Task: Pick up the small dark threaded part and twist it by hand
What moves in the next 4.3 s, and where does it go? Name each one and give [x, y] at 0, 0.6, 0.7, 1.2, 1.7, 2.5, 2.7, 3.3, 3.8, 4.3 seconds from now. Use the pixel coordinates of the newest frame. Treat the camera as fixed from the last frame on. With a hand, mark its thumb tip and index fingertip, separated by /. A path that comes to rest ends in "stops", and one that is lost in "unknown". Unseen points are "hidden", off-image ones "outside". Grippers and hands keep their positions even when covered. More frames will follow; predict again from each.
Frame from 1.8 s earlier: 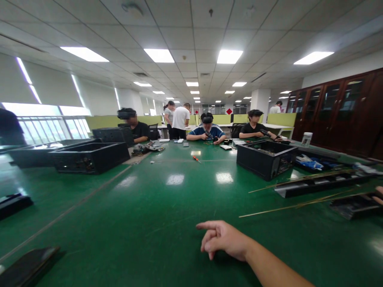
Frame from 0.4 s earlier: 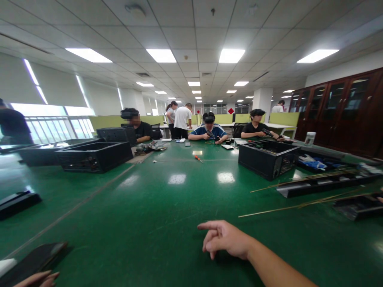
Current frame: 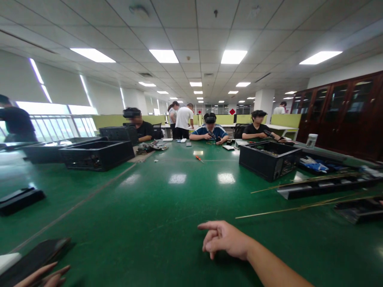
small dark threaded metal part: hidden hidden [168, 217] [202, 231] stops
right hand: [206, 253]/[197, 229] [201, 252]/[197, 227] [201, 247]/[200, 220] [209, 241]/[204, 228] [208, 235]/[205, 234] [208, 236]/[205, 234] [208, 237]/[206, 235] [210, 236]/[208, 235] stops

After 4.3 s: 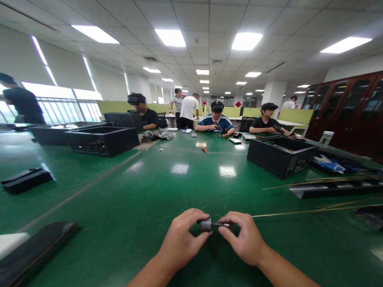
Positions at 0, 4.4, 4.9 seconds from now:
right hand: [221, 228]/[218, 230] [217, 273]/[197, 251] [217, 275]/[197, 251]

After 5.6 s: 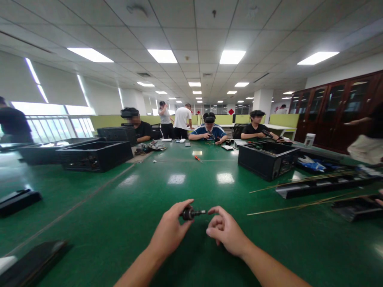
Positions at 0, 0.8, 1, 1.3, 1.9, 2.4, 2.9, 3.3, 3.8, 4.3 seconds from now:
small dark threaded metal part: [191, 213] [206, 229] [206, 228] [206, 227] [206, 227] [205, 225] [204, 222] stops
left hand: [188, 220]/[193, 204] [203, 234]/[206, 226] [203, 232]/[206, 225] [202, 232]/[206, 224] [202, 231]/[205, 224] [200, 229]/[203, 222] [198, 228]/[202, 219] [198, 227]/[202, 219] stops
right hand: [207, 232]/[207, 216] [211, 233]/[208, 231] [211, 232]/[209, 230] [211, 231]/[210, 229] [211, 231]/[210, 229] [212, 228]/[211, 227] [213, 226]/[212, 226] [213, 225]/[213, 225] [215, 223]/[213, 223] [215, 225]/[213, 222]

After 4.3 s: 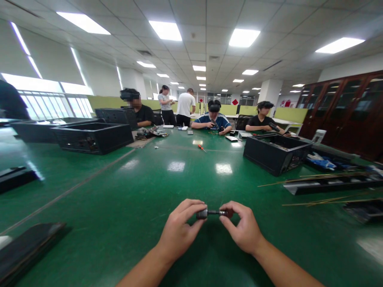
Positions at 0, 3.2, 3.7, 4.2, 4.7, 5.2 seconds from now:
right hand: [223, 217]/[220, 214] [218, 233]/[210, 224] [218, 235]/[209, 225] [217, 230]/[210, 218] [218, 225]/[214, 204] [218, 226]/[214, 217]

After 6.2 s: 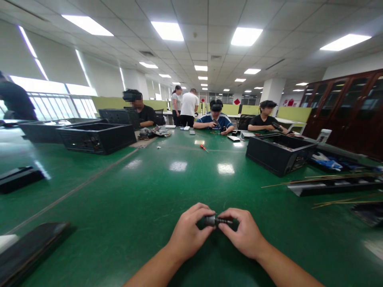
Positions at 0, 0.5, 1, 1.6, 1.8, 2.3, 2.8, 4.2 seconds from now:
small dark threaded metal part: [215, 221] [215, 221] [215, 220] [215, 219] [215, 219] [214, 218] [213, 217] [207, 210]
left hand: [212, 226]/[216, 217] [212, 225]/[216, 216] [211, 225]/[216, 216] [211, 225]/[216, 216] [211, 224]/[215, 216] [209, 223]/[214, 215] [207, 222]/[212, 213] [206, 217]/[206, 207]
right hand: [221, 226]/[218, 222] [221, 225]/[218, 222] [223, 225]/[221, 223] [223, 225]/[222, 223] [225, 224]/[223, 222] [225, 224]/[224, 222] [226, 222]/[224, 221] [230, 208]/[230, 214]

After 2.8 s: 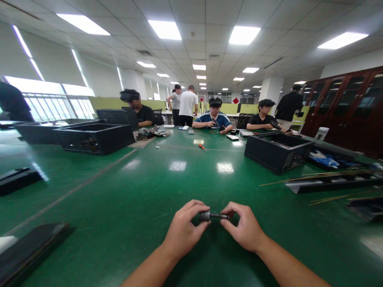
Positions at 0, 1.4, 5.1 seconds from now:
small dark threaded metal part: [211, 215] [206, 209] [114, 218]
left hand: [205, 221]/[210, 211] [204, 216]/[204, 206] [143, 214]/[139, 205]
right hand: [224, 220]/[222, 219] [228, 206]/[228, 212] [222, 215]/[214, 211]

